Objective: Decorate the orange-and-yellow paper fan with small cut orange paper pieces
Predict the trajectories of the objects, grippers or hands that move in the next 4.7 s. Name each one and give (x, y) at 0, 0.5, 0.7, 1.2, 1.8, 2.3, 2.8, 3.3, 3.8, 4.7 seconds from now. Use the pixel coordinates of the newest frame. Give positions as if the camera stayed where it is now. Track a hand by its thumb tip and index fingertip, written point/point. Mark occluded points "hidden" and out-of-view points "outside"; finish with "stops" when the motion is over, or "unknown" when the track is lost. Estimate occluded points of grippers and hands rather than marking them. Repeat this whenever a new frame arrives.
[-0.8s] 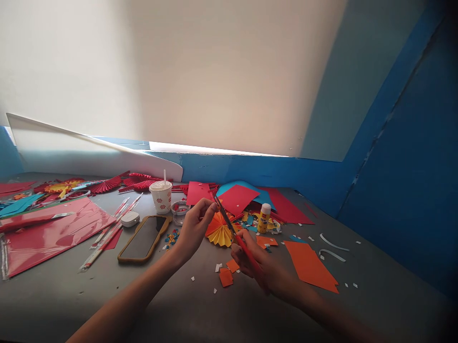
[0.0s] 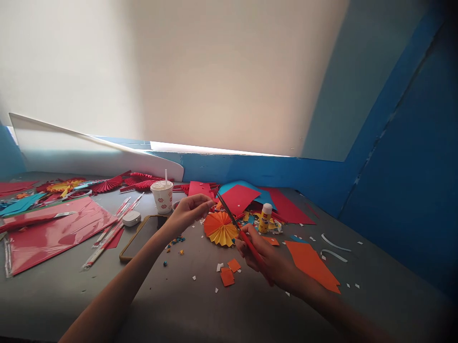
scissors with red and yellow handles: (242, 235) (282, 247) (303, 257) stops
small cut orange paper piece: (215, 202) (215, 204) (216, 205) (214, 205) (221, 214) (226, 216) stops
left hand: (215, 203)/(214, 211) (216, 205)/(216, 212) (219, 207)/(218, 213) (216, 206)/(217, 212) (223, 214)/(223, 220) (226, 217)/(229, 222) (227, 220)/(230, 223) (229, 222)/(231, 227) (227, 220)/(229, 224) (226, 219)/(227, 226)
right hand: (236, 238)/(245, 245) (280, 239)/(284, 239) (279, 240)/(279, 237) (220, 231)/(218, 224) (242, 207)/(239, 198) (234, 221)/(224, 216) (236, 225)/(224, 218) (236, 224)/(228, 226) (234, 223)/(224, 224) (231, 227)/(223, 221)

